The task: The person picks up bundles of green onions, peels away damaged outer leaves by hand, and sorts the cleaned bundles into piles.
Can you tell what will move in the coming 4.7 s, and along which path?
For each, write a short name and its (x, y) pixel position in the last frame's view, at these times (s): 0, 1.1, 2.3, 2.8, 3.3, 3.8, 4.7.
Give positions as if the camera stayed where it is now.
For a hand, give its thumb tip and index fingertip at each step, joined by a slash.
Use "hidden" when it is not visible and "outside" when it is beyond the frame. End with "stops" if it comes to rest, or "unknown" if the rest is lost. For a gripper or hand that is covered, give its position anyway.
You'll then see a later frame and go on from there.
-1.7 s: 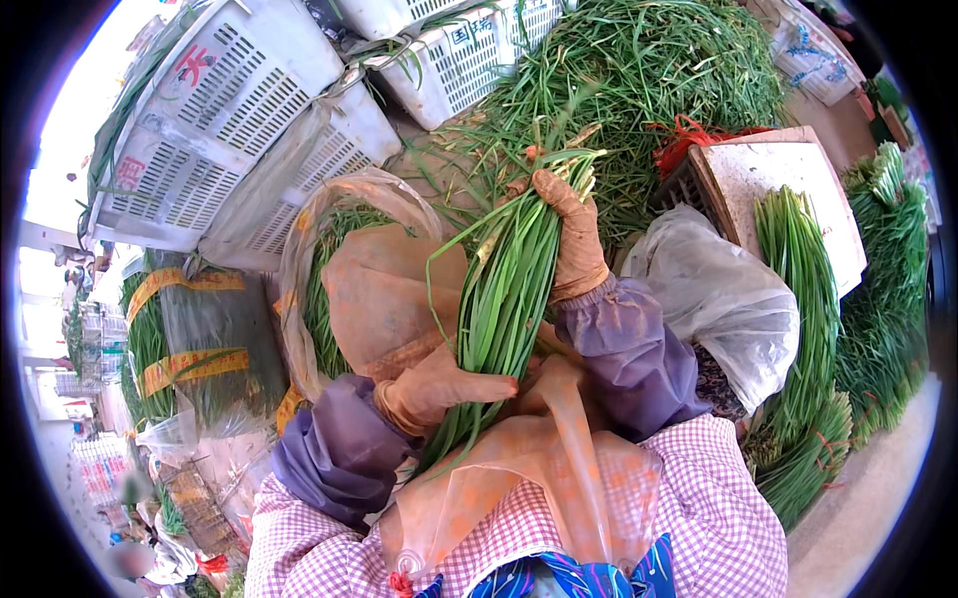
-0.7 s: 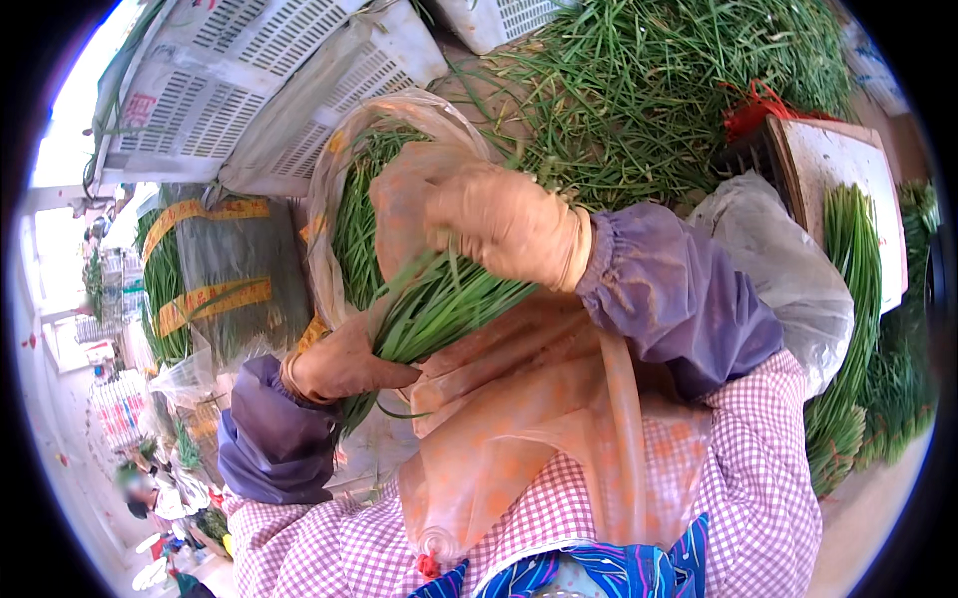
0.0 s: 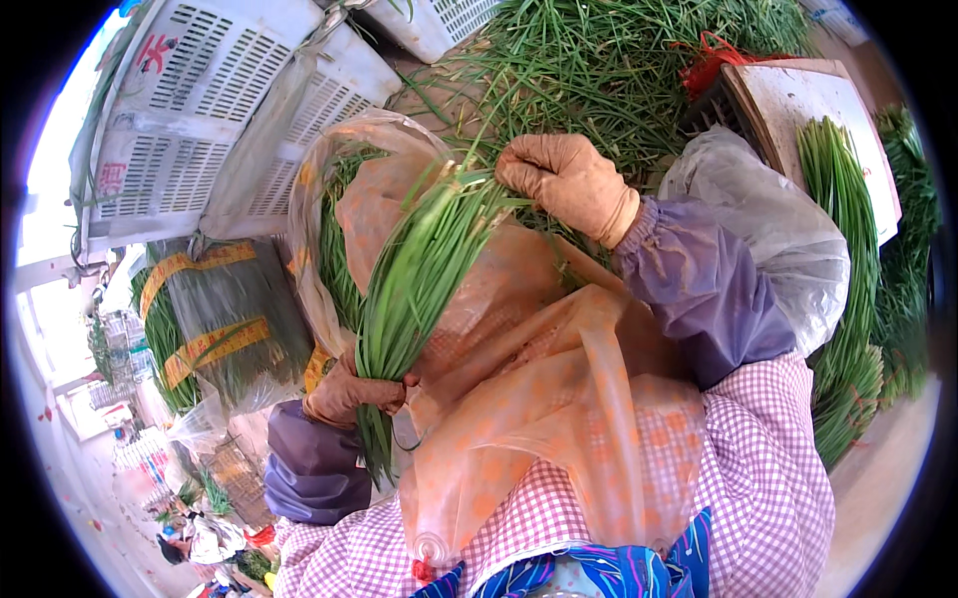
bunch of green onions: (415, 284) (415, 277) (392, 249) (402, 258) (409, 270) (413, 272) (404, 270)
left hand: (401, 398)/(409, 351) (407, 393)/(420, 357) (387, 354)/(388, 314) (400, 370)/(397, 316) (398, 384)/(407, 338) stops
right hand: (508, 175)/(506, 159) (489, 156)/(479, 156) unknown

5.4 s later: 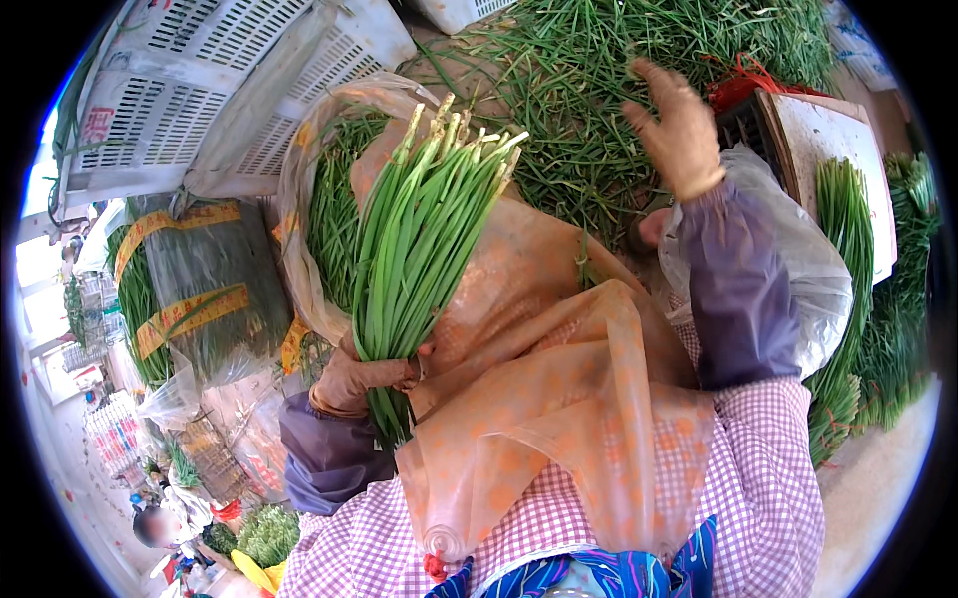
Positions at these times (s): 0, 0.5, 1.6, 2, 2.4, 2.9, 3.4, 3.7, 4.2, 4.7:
bunch of green onions: (416, 254) (410, 257) (399, 242) (396, 241) (390, 242) (390, 250) (401, 253) (408, 246) (419, 254) (430, 247)
left hand: (407, 373)/(417, 314) (402, 375)/(414, 326) (379, 359)/(408, 343) (381, 359)/(408, 329) (373, 361)/(406, 335) (377, 358)/(419, 335) (382, 352)/(432, 320) (384, 345)/(440, 324) (393, 354)/(448, 315) (398, 350)/(449, 316)
right hand: (628, 104)/(634, 81) (590, 127)/(589, 128) (611, 85)/(595, 90) (577, 87)/(562, 87) (633, 52)/(629, 49) (529, 121)/(521, 101) (522, 113)/(517, 124) (622, 76)/(627, 41) (528, 104)/(524, 93) (485, 161)/(472, 154)

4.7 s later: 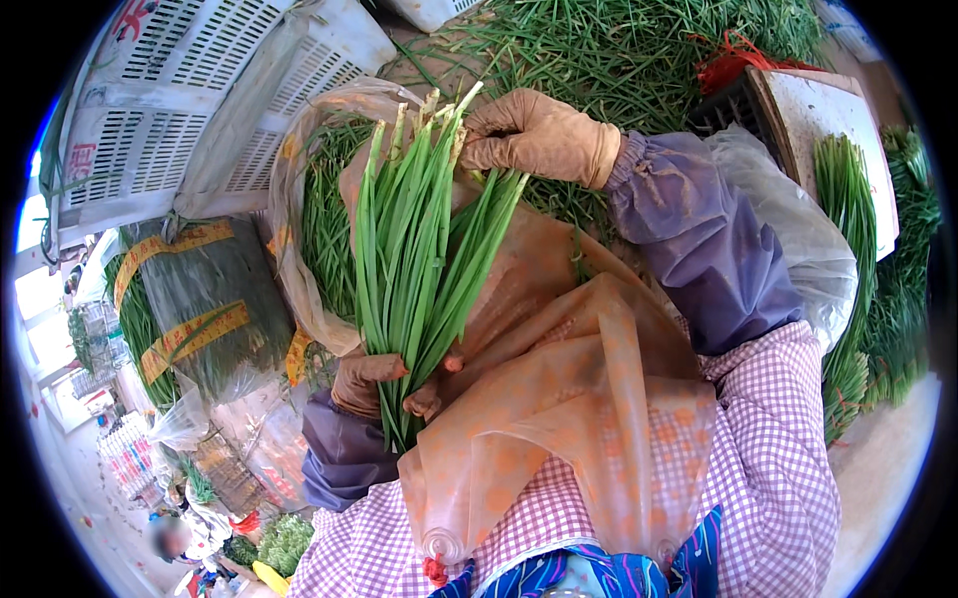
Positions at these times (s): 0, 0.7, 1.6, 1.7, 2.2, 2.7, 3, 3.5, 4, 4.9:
bunch of green onions: (419, 257) (412, 264) (495, 205) (524, 242) (587, 266) (560, 270) (532, 296) (555, 283) (544, 297) (565, 268)
left hand: (394, 365)/(444, 326) (395, 371)/(451, 324) (453, 325)/(407, 233) (477, 353)/(434, 249) (560, 310)/(575, 245) (522, 259)/(553, 237) (503, 251)/(542, 246) (552, 321)/(553, 243) (532, 301)/(547, 250) (553, 324)/(561, 250)
right hand: (468, 166)/(456, 158) (466, 181)/(460, 172) (567, 113)/(484, 118) (577, 105)/(488, 100) (635, 102)/(519, 115) (705, 123)/(685, 97) (576, 267)/(556, 247) (640, 107)/(633, 112) (573, 224)/(569, 197) (597, 159)/(597, 137)

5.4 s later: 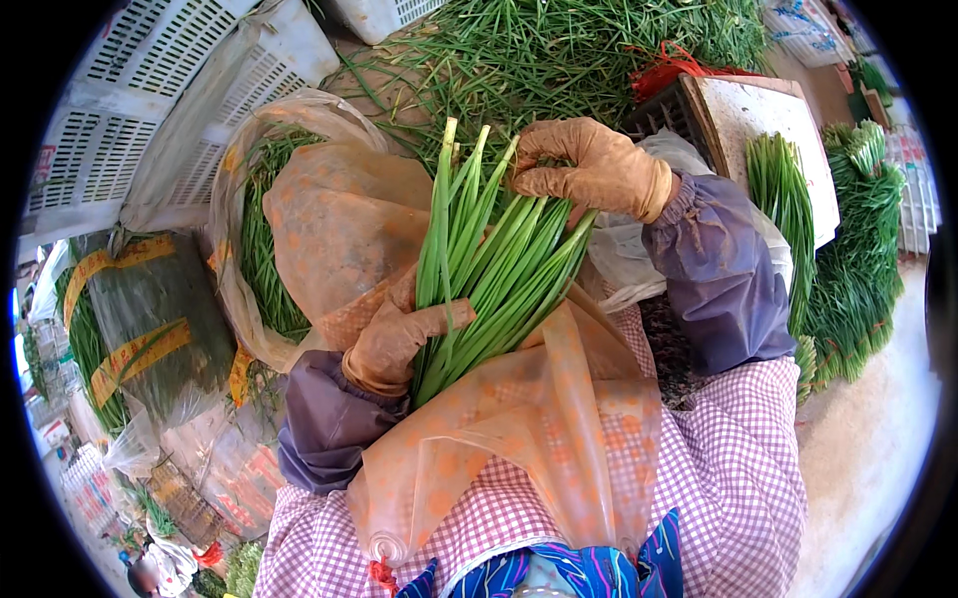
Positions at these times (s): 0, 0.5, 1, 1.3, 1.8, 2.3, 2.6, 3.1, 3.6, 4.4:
bunch of green onions: (494, 269) (494, 277) (492, 272) (500, 275) (499, 271) (470, 267) (479, 270) (480, 274) (483, 265) (499, 267)
left hand: (474, 313)/(477, 243) (467, 309)/(478, 243) (463, 299)/(484, 240) (460, 296)/(486, 239) (452, 295)/(469, 249) (444, 299)/(464, 275) (443, 295)/(470, 285) (443, 289)/(472, 279) (456, 305)/(468, 268) (484, 313)/(477, 245)
right hand: (521, 189)/(511, 175) (627, 55)/(625, 46) (561, 86)/(546, 64) (513, 174)/(479, 144) (660, 110)/(616, 108) (644, 135)/(629, 139) (660, 119)/(645, 93) (667, 86)/(655, 83) (548, 213)/(528, 198) (581, 126)/(573, 94)

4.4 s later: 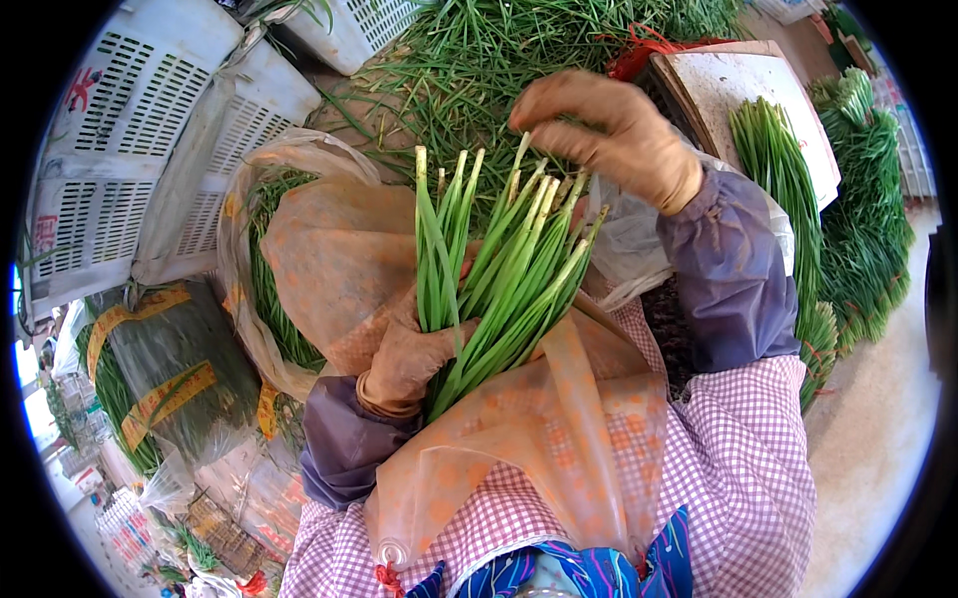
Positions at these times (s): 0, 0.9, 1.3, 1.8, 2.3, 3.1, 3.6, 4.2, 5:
bunch of green onions: (491, 281) (493, 286) (501, 288) (499, 283) (487, 294) (504, 298) (502, 297) (485, 299) (467, 309)
left hand: (481, 328)/(468, 262) (486, 333)/(479, 259) (489, 330)/(482, 262) (488, 331)/(491, 266) (478, 330)/(489, 268) (477, 321)/(492, 270) (454, 321)/(474, 271) (438, 314)/(465, 268) (447, 294)/(441, 260)
right hand: (548, 131)/(535, 101) (529, 202)/(519, 194) (525, 149)/(516, 148) (639, 28)/(611, 15) (516, 141)/(488, 141) (506, 196)/(495, 190) (656, 95)/(596, 77) (586, 235)/(529, 193) (552, 187)/(516, 192)

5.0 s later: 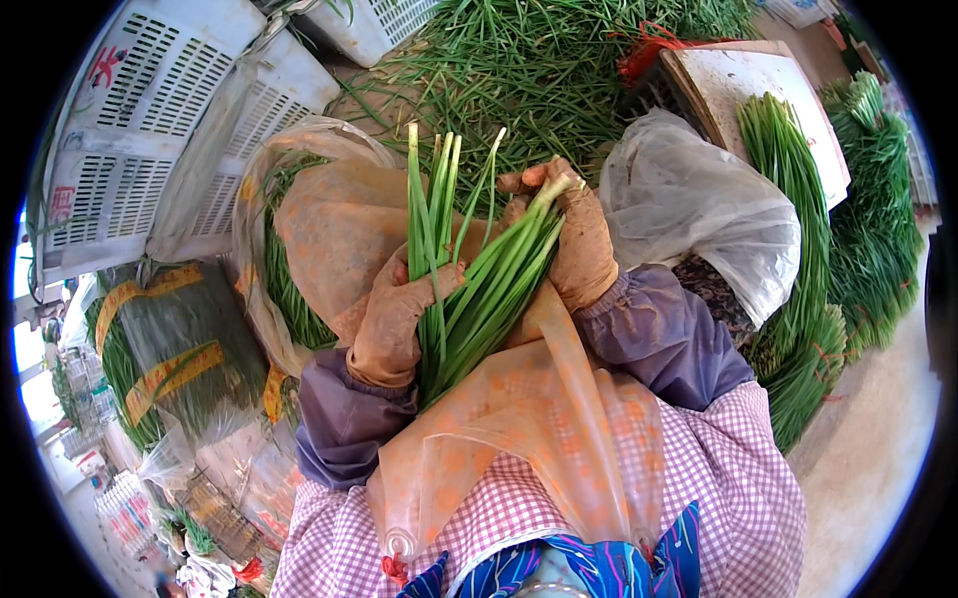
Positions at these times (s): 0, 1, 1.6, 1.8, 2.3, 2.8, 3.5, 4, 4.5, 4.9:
bunch of green onions: (472, 284) (462, 276) (462, 276) (498, 215) (603, 118) (557, 97) (442, 118) (429, 113) (428, 129) (438, 139)
left hand: (452, 268)/(448, 237) (450, 269)/(443, 242) (462, 263)/(479, 242) (455, 286)/(478, 272) (421, 103)/(421, 82) (626, 27)/(625, 10) (337, 10)/(347, 8) (314, 34)/(321, 31) (313, 49)/(322, 37) (305, 57)/(308, 60)
right hand: (555, 167)/(520, 173) (491, 137)/(467, 143) (453, 137)/(438, 140) (553, 45)/(534, 55) (680, 11)/(681, 10) outside (616, 29)/(599, 39) (530, 181)/(542, 162) (516, 131)/(516, 131) (670, 75)/(666, 65)

